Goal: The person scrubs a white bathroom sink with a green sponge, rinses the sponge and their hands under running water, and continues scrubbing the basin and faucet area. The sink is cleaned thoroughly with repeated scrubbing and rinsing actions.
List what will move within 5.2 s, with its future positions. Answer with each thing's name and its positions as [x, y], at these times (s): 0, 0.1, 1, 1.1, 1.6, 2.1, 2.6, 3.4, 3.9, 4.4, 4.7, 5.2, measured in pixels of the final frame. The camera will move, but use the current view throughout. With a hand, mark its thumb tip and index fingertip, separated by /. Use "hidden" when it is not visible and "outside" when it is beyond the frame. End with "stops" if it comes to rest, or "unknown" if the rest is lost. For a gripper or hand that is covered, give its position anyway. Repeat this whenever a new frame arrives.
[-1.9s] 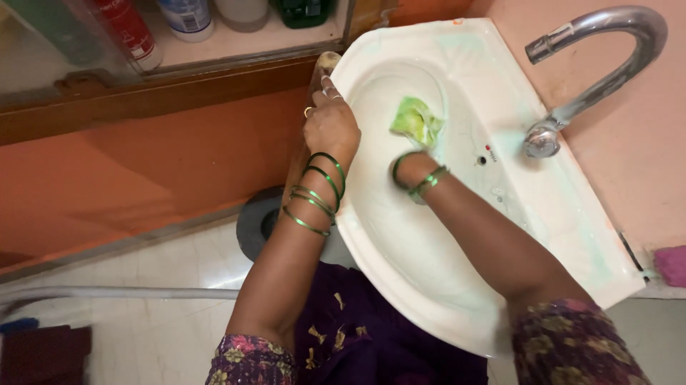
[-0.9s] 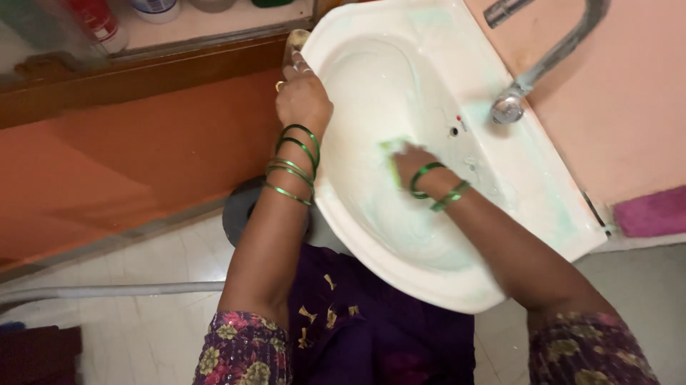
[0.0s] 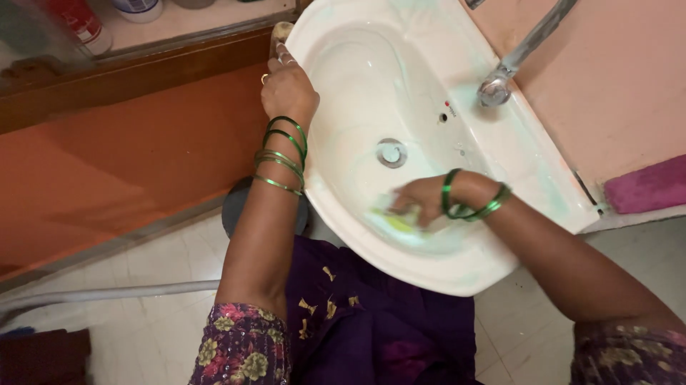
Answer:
green sponge: [397, 217] [428, 200] [408, 229] [437, 232] [417, 101] [419, 233] [343, 174] [406, 9] [440, 71] [407, 179] [347, 174] [349, 170]
left hand: [300, 89]/[274, 44] [300, 90]/[276, 47] [300, 88]/[275, 42] [300, 88]/[275, 42] [300, 89]/[274, 45] [306, 91]/[282, 48] [298, 74]/[280, 59] [314, 92]/[284, 41] [300, 82]/[288, 38] [302, 93]/[295, 45] stops
right hand: [426, 225]/[390, 210] [434, 206]/[417, 200] [439, 237]/[403, 231] [459, 230]/[431, 230] [411, 127]/[413, 113] [425, 236]/[398, 214] [362, 196]/[341, 171] [398, 30]/[394, 13] [440, 94]/[435, 81] [412, 181]/[403, 168] [367, 192]/[349, 164] [371, 196]/[347, 165]

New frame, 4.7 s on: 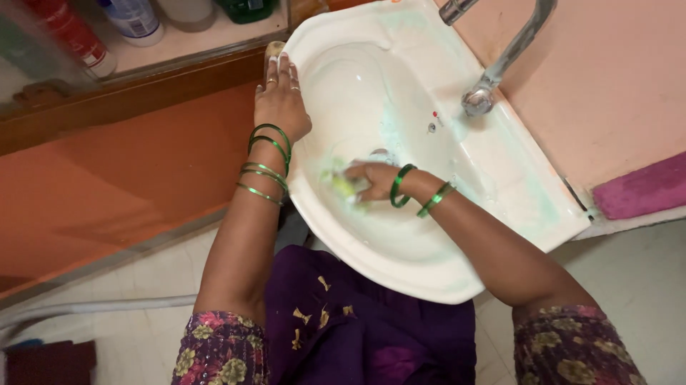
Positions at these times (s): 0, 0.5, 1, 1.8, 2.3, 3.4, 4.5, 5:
green sponge: [343, 184] [344, 180] [346, 176] [355, 182] [349, 183] [330, 166] [327, 83] [402, 190]
left hand: [296, 111]/[288, 62] [297, 111]/[286, 63] [298, 110]/[286, 62] [294, 99]/[282, 58] [296, 98]/[284, 56] [300, 93]/[290, 57] [299, 89]/[293, 56] [300, 86]/[295, 55]
right hand: [362, 201]/[344, 174] [366, 205]/[342, 175] [369, 202]/[348, 174] [360, 198]/[346, 172] [358, 193]/[341, 174] [348, 175]/[337, 171] [344, 120]/[330, 103] [400, 187]/[383, 165]

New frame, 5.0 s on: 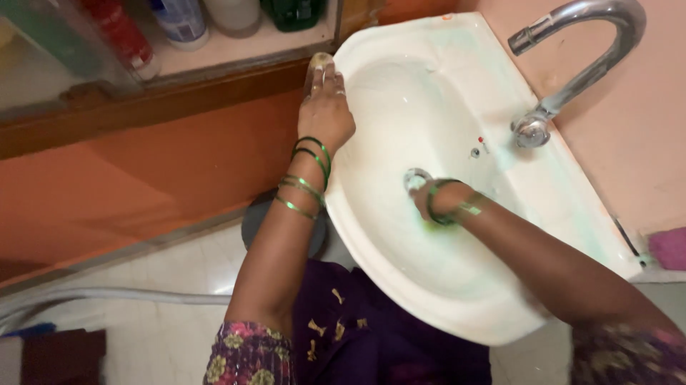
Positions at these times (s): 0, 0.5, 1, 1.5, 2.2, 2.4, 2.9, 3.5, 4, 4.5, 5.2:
green sponge: [431, 215] [454, 249] [456, 263] [467, 279] [559, 227] [553, 187] [526, 184] [494, 166] [497, 120] [485, 90] [465, 47]
left hand: [337, 104]/[335, 73] [337, 134]/[335, 88] [342, 164]/[339, 111] [337, 159]/[335, 113] [336, 156]/[332, 114] [335, 157]/[327, 115] [339, 158]/[327, 114] [389, 167]/[376, 123] [512, 153]/[487, 101] [480, 123]/[483, 92] [474, 72]/[466, 39]
right hand: [431, 213]/[412, 187] [455, 254]/[453, 248] [488, 269]/[471, 256] [494, 304]/[462, 279] [556, 259]/[535, 235] [552, 223]/[537, 180] [532, 210]/[509, 181] [503, 177]/[496, 161] [563, 138]/[559, 134] [553, 138]/[549, 135] [547, 152]/[547, 143]

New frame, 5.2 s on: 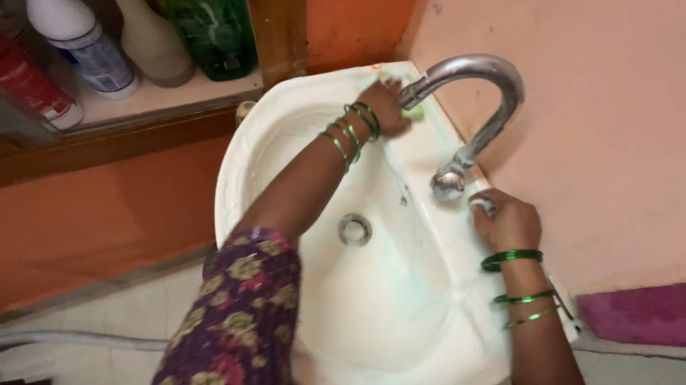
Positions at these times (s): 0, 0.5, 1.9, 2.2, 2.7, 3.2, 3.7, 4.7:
green sponge: [401, 98] [350, 93] [344, 266] [302, 127] [367, 245] [355, 187] [372, 223] [403, 245]
left hand: [410, 123]/[403, 91] [345, 113]/[339, 89] [336, 275]/[345, 257] [309, 190]/[315, 171] [354, 266]/[369, 252] [338, 221]/[359, 199] [348, 247]/[369, 237] [402, 259]/[409, 227]

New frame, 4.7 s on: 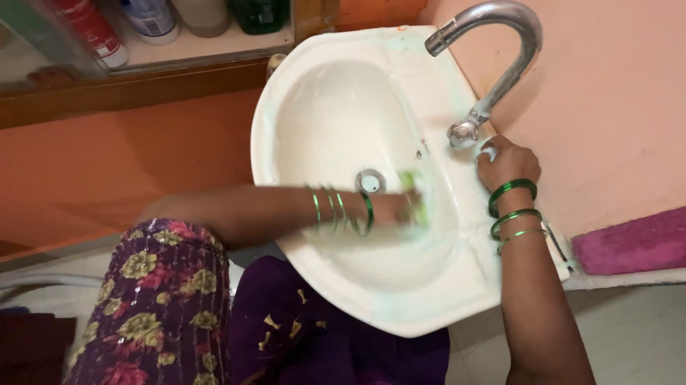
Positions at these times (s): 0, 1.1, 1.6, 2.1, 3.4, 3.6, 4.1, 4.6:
green sponge: [414, 201] [422, 116] [402, 70] [430, 82] [319, 240] [378, 286] [366, 281] [414, 287]
left hand: [413, 213]/[420, 185] [416, 162]/[431, 125] [403, 101]/[403, 80] [417, 109]/[440, 90] [311, 255]/[315, 228] [375, 301]/[383, 265] [347, 290]/[367, 264] [410, 304]/[417, 268]

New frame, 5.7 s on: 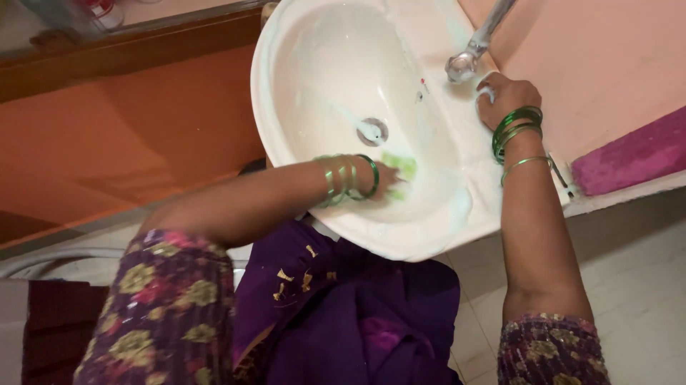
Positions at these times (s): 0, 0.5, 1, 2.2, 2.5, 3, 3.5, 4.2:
green sponge: [396, 175] [368, 157] stops
left hand: [366, 177]/[374, 164] [423, 118]/[430, 75] [465, 60]/[452, 58] [409, 11]/[415, 18] outside/[406, 17] [378, 5]/[390, 23] [397, 35]/[400, 33] [393, 8]/[402, 17]
right hand: [484, 97]/[482, 91] [483, 99]/[482, 92] [482, 94]/[484, 89] [490, 85]/[492, 79] [451, 39]/[460, 43] outside [390, 5]/[396, 5] outside/[415, 3]

